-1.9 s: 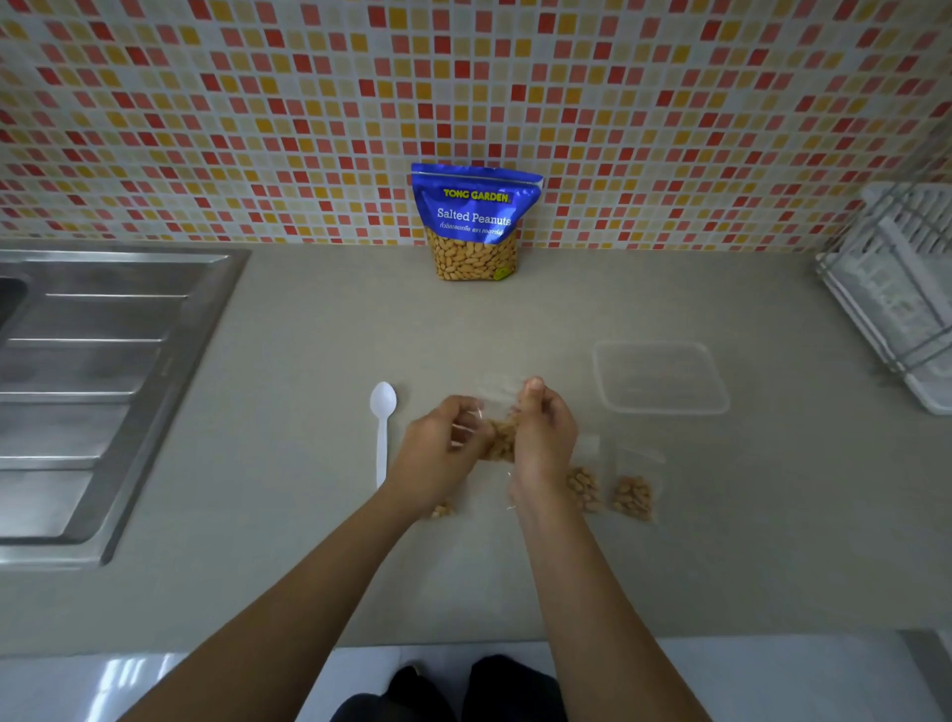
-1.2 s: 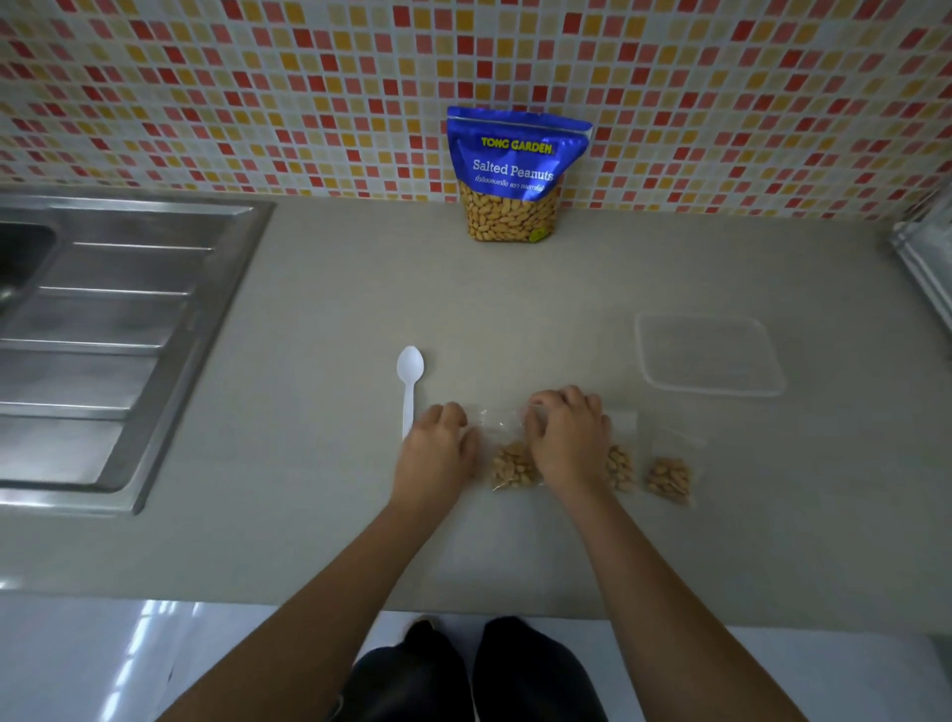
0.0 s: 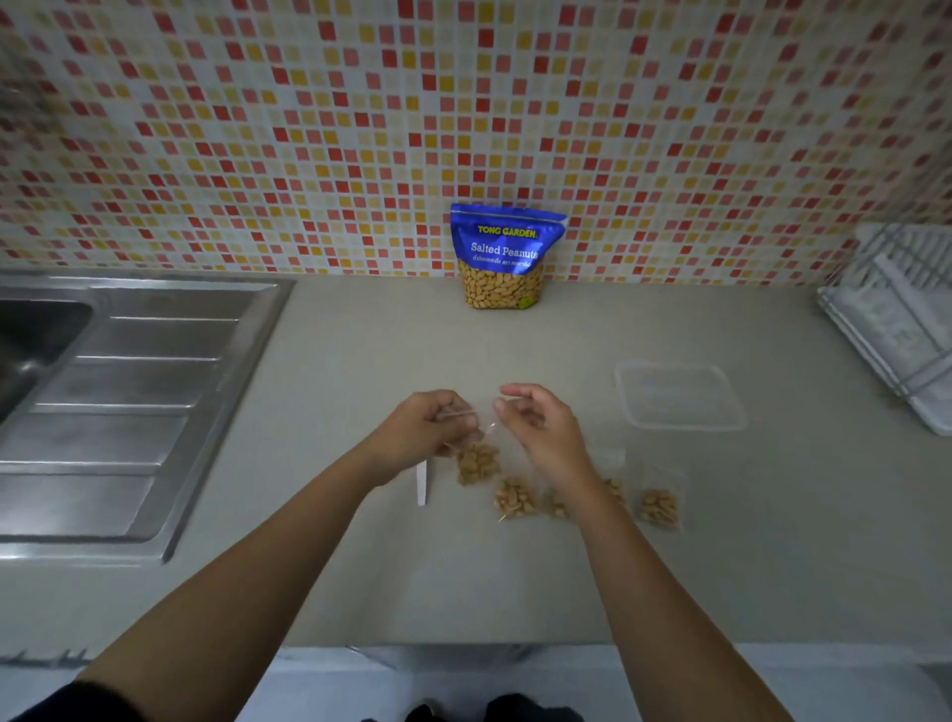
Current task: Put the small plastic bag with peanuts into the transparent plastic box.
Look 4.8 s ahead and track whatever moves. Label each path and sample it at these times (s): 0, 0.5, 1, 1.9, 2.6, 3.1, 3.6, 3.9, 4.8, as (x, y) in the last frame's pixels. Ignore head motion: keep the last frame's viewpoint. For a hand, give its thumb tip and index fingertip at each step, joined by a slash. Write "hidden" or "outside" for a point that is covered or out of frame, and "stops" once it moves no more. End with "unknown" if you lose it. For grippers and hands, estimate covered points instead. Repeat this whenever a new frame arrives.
small clear bag of peanuts: (476, 453) (524, 385) (536, 390) (483, 428) (487, 480) (496, 464) stops
transparent plastic box: (678, 400) (678, 400) (678, 400) (678, 400) (678, 400) (678, 398) (598, 380) (537, 390) (538, 391)
transparent plastic lid: (680, 395) (680, 395) (680, 395) (680, 395) (680, 395) (680, 391) (601, 371) (539, 382) (575, 335)
left hand: (476, 416)/(475, 420) (510, 342)/(504, 330) (534, 339)/(529, 345) (478, 439)/(468, 423) (477, 434)/(460, 426) (622, 386)/(605, 396) (540, 382)/(535, 375) (482, 398)/(483, 397) (516, 325)/(511, 308)
right hand: (496, 398)/(499, 391) (537, 339)/(532, 342) (551, 342)/(548, 343) (499, 396)/(496, 399) (518, 405)/(521, 400) (716, 392)/(743, 380) (642, 393)/(643, 382) (590, 399)/(591, 386) (630, 361)/(650, 332)

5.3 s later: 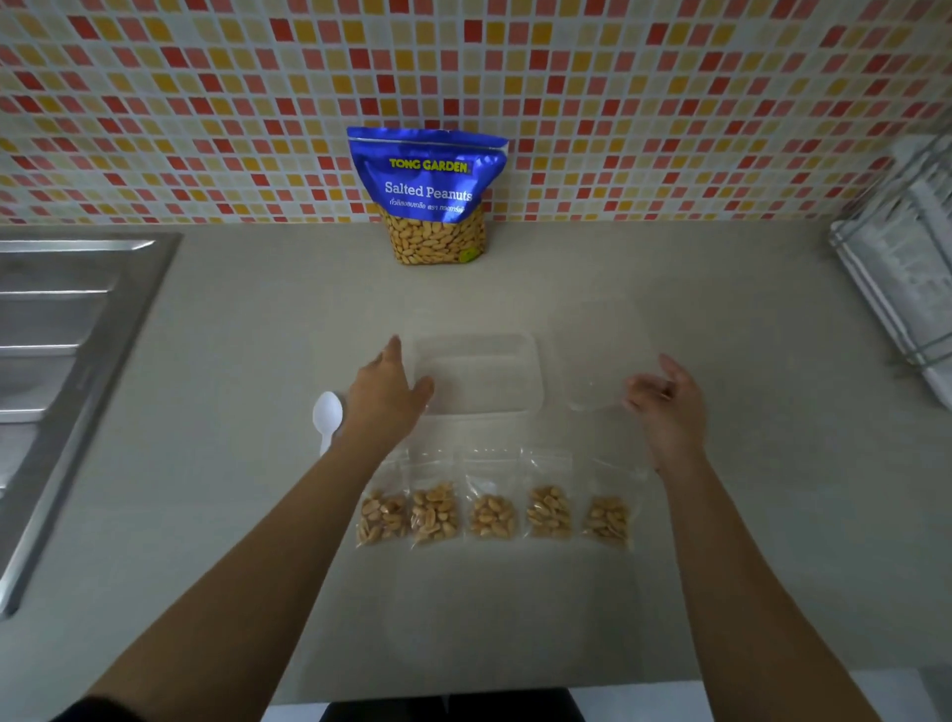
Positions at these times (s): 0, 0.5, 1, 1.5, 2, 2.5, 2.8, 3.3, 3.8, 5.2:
small clear bag of peanuts: (491, 508) (491, 508) (491, 508) (491, 508) (491, 508) (491, 508) (491, 508) (491, 508) (511, 514) (444, 391)
small clear bag of peanuts: (547, 502) (547, 502) (547, 502) (547, 502) (547, 502) (547, 502) (547, 502) (551, 501) (568, 498) (475, 382)
small clear bag of peanuts: (608, 509) (608, 509) (597, 513) (625, 477) (507, 380) stops
left hand: (427, 376)/(393, 338) (395, 393)/(398, 366) (394, 394)/(397, 379) (402, 389)/(400, 379) (398, 394)/(403, 389) (397, 396)/(403, 390) (406, 382)/(404, 361) (509, 505)/(488, 437) (511, 504)/(500, 488) (439, 380)/(435, 351)
right hand: (630, 387)/(661, 365) (615, 397)/(646, 384) (621, 488)/(677, 496) (637, 455)/(655, 461) (506, 381)/(513, 354) (504, 383)/(517, 370) (547, 363)/(543, 359) (538, 497)/(560, 486) (556, 493)/(596, 492) (479, 390)/(481, 360)

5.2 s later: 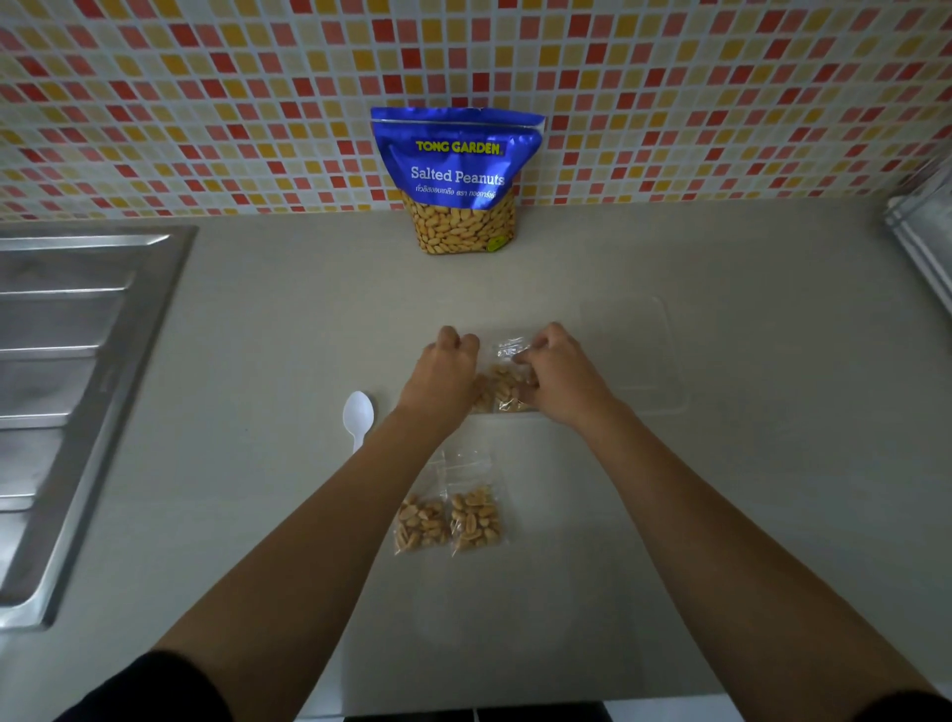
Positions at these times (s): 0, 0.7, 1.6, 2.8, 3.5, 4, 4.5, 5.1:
small clear bag of peanuts: (419, 517) (419, 517) (442, 510) (495, 389) (486, 389) stops
small clear bag of peanuts: (473, 509) (473, 509) (501, 494) (532, 383) stops
transparent plastic lid: (631, 353) (631, 353) (631, 353) (631, 353) (644, 341) (536, 302) (511, 370) (508, 372)
left hand: (474, 378)/(469, 347) (429, 425)/(427, 411) (433, 515)/(434, 491) (526, 312)/(529, 292) (617, 271)/(622, 264) (457, 295)/(455, 279) (427, 369)/(435, 366) (438, 371)/(444, 375)
right hand: (516, 387)/(516, 355) (501, 420)/(501, 408) (508, 517)/(496, 477) (621, 368)/(648, 333) (643, 397)/(714, 367) (606, 307)/(622, 282) (578, 363)/(578, 337) (570, 369)/(575, 352)

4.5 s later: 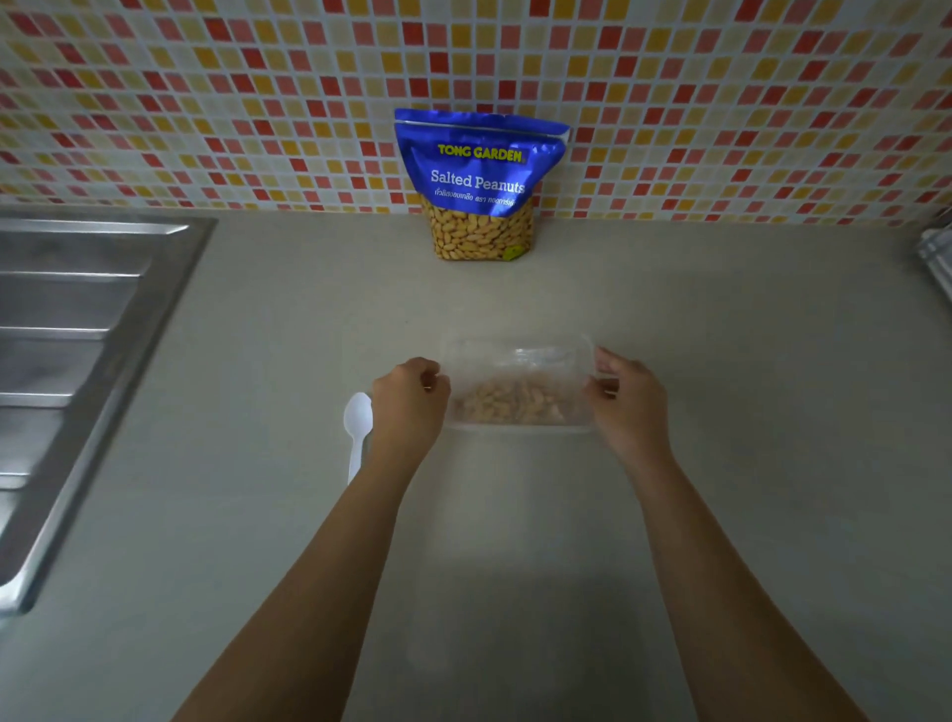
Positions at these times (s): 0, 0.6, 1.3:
small clear bag of peanuts: (482, 399) (482, 399) (468, 429)
small clear bag of peanuts: (537, 395) (537, 395) (523, 424)
transparent plastic box: (518, 389) (516, 388) (500, 417)
transparent plastic lid: (519, 381) (516, 383) (500, 412)
left hand: (432, 374)/(441, 372) (444, 377)/(450, 381) (419, 418)/(423, 409)
right hand: (590, 378)/(591, 351) (581, 385)/(587, 367) (574, 412)/(579, 391)

